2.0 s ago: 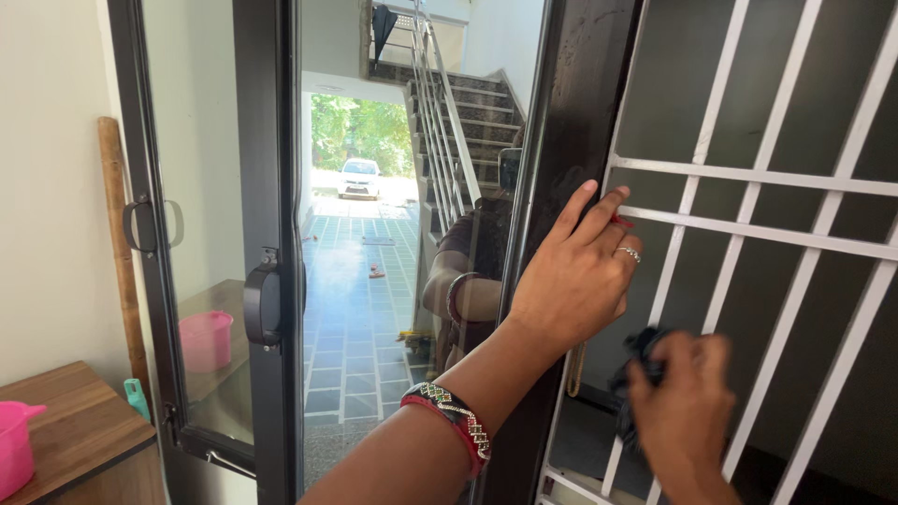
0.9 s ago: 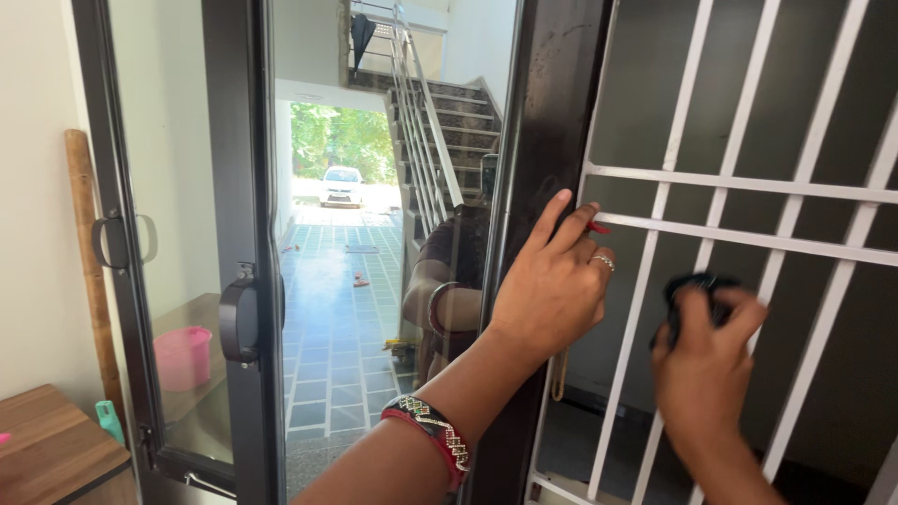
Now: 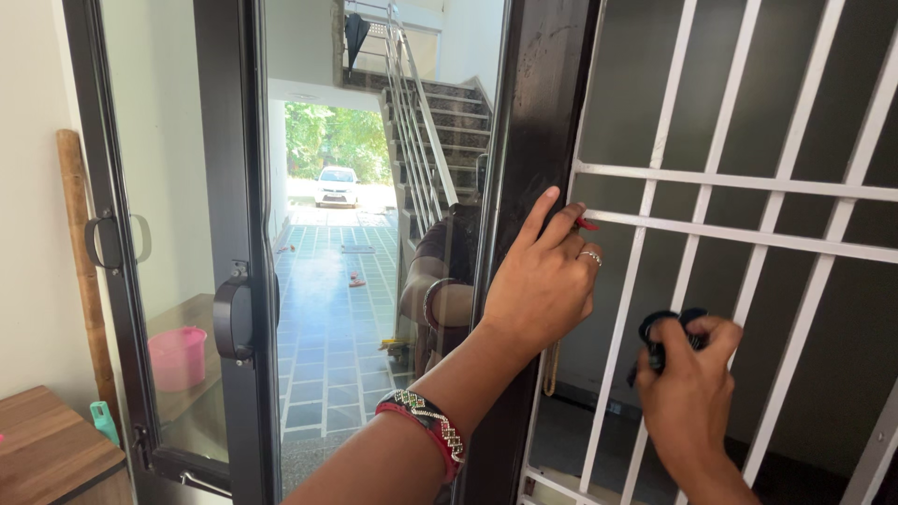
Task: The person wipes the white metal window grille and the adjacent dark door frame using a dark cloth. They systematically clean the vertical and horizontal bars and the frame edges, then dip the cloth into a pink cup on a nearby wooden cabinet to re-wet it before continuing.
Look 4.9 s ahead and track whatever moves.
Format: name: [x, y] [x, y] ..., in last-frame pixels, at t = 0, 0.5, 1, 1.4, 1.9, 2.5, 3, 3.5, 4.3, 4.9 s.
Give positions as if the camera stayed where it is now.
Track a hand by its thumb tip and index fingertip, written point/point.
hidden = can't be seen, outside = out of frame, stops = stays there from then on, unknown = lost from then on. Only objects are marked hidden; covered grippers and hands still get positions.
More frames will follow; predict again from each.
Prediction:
dark patterned cloth: [668, 337] [665, 364] [760, 276] [749, 299] [738, 351] [750, 319] [760, 286] [747, 357] [826, 295] [836, 337]
right hand: [644, 356]/[659, 332] [638, 388]/[653, 363] [716, 297]/[738, 279] [719, 319]/[733, 307] [710, 369]/[726, 359] [721, 338]/[740, 332] [744, 303]/[764, 290] [721, 373]/[740, 362] [824, 295]/[846, 303] [804, 339]/[832, 348]

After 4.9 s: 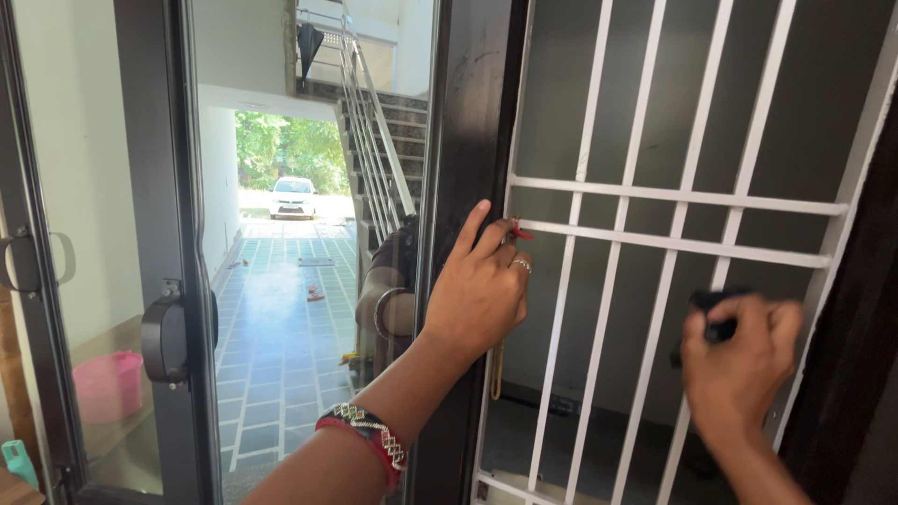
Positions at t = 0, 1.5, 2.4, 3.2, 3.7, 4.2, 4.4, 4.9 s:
dark patterned cloth: [718, 314] [801, 273] [828, 253] [782, 338] [754, 313] [745, 297] [744, 318] [753, 304]
right hand: [696, 318]/[716, 324] [805, 328]/[803, 319] [830, 318]/[828, 305] [770, 391]/[773, 380] [788, 357]/[756, 332] [759, 350]/[746, 336] [754, 372]/[747, 357] [754, 360]/[757, 352]

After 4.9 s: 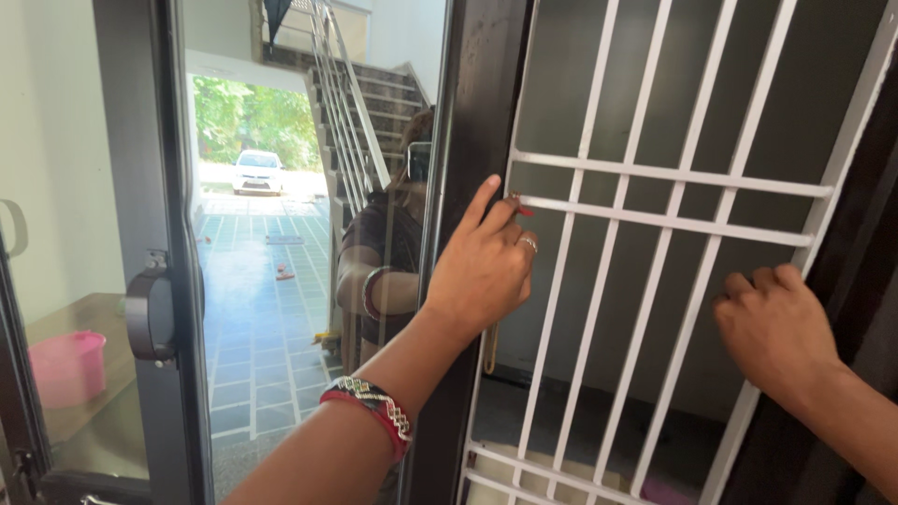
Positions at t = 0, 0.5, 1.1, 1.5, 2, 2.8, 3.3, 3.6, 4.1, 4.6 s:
dark patterned cloth: [748, 282] [723, 356] [727, 383] [762, 313] [765, 328] [668, 283] [648, 275] [632, 260] [669, 271] [698, 248]
left hand: [518, 256]/[515, 251] [519, 253]/[514, 247] [522, 252]/[516, 249] [521, 248]/[518, 247] [522, 248]/[521, 247] [611, 324]/[609, 278] [650, 310]/[635, 268] [612, 281]/[605, 249] [679, 289]/[653, 250] [705, 238]/[673, 211]
right hand: [747, 335]/[749, 328] [719, 406]/[720, 398] [737, 432]/[726, 414] [779, 365]/[767, 338] [786, 391]/[764, 357] [661, 290]/[697, 261] [674, 285]/[668, 266] [655, 287]/[667, 271] [703, 283]/[661, 279] [738, 273]/[695, 266]

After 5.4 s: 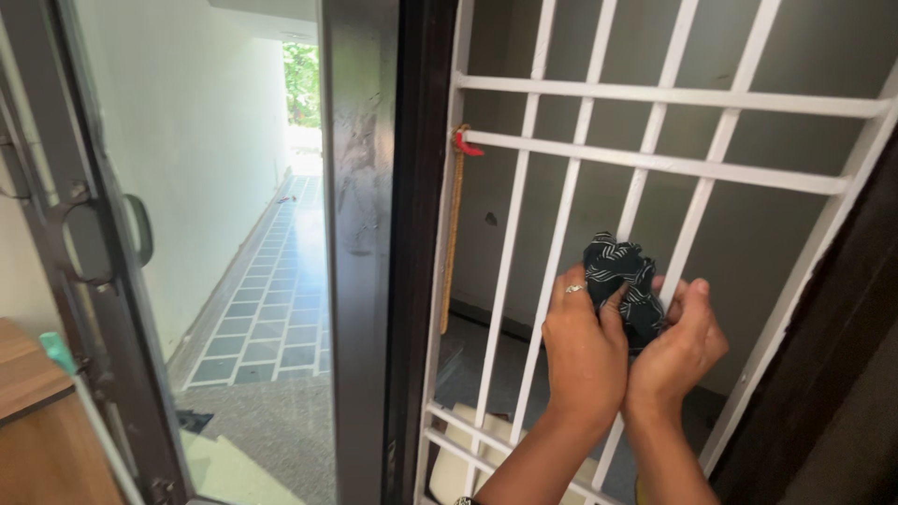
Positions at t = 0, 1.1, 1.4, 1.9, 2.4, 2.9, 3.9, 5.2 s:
dark patterned cloth: [623, 288] [613, 290] [600, 328] [604, 320] [595, 355] [583, 389] [583, 407] [570, 448]
left hand: [615, 293]/[598, 266] [611, 305]/[593, 283] [599, 347]/[583, 328] [606, 346]/[587, 328] [597, 373]/[582, 359] [585, 404]/[572, 385] [581, 426]/[567, 406] [555, 476]/[548, 446]
right hand: [701, 286]/[650, 286] [673, 274]/[646, 289] [669, 271]/[650, 284] [672, 275]/[651, 291] [674, 277]/[651, 298] [672, 278]/[651, 299] [677, 277]/[656, 291] [674, 290]/[655, 304]

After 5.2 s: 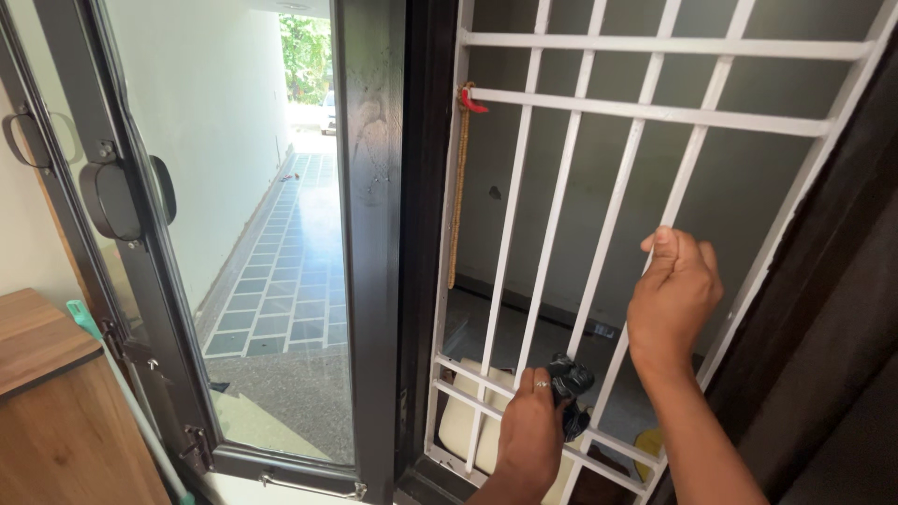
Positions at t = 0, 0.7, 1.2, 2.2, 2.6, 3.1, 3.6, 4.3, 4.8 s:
dark patterned cloth: [568, 386] [676, 260] [679, 254] [625, 362] [626, 364] [616, 412] [556, 210] [557, 214] [560, 232]
left hand: [554, 410]/[549, 384] [664, 300]/[654, 276] [674, 288]/[660, 271] [617, 391]/[608, 361] [616, 390]/[608, 343] [593, 434]/[596, 384] [562, 219]/[539, 185] [561, 223]/[545, 214] [554, 259]/[537, 223]
right hand: [665, 231]/[648, 247] [675, 242]/[698, 216] [662, 246]/[708, 217] [657, 275]/[662, 247] [658, 275]/[663, 249] [657, 280]/[666, 254] [587, 194]/[610, 143] [616, 170]/[617, 153] [614, 176]/[615, 164]

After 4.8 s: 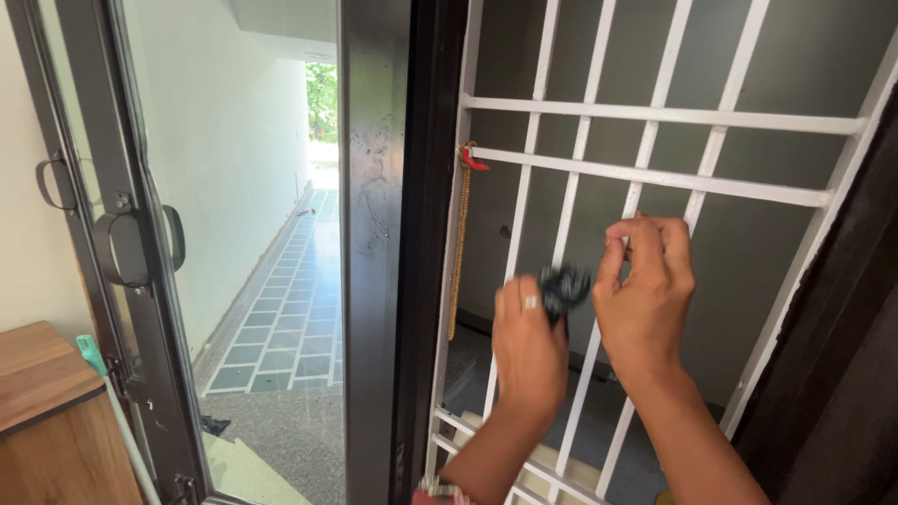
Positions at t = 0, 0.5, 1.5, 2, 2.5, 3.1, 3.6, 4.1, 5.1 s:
dark patterned cloth: [563, 292] [555, 287] [543, 324] [540, 338] [523, 430] [524, 432] [492, 211] [533, 206] [538, 204]
left hand: [557, 318]/[539, 282] [558, 305]/[535, 270] [549, 341]/[535, 325] [549, 344]/[532, 337] [539, 435]/[523, 417] [526, 439]/[520, 418] [491, 218]/[450, 158] [555, 207]/[513, 194] [545, 194]/[524, 204]
right hand: [615, 240]/[615, 229] [614, 239]/[616, 231] [613, 244]/[611, 238] [609, 246]/[607, 238] [611, 244]/[608, 241] [606, 249]/[605, 242] [608, 254]/[609, 247] stops

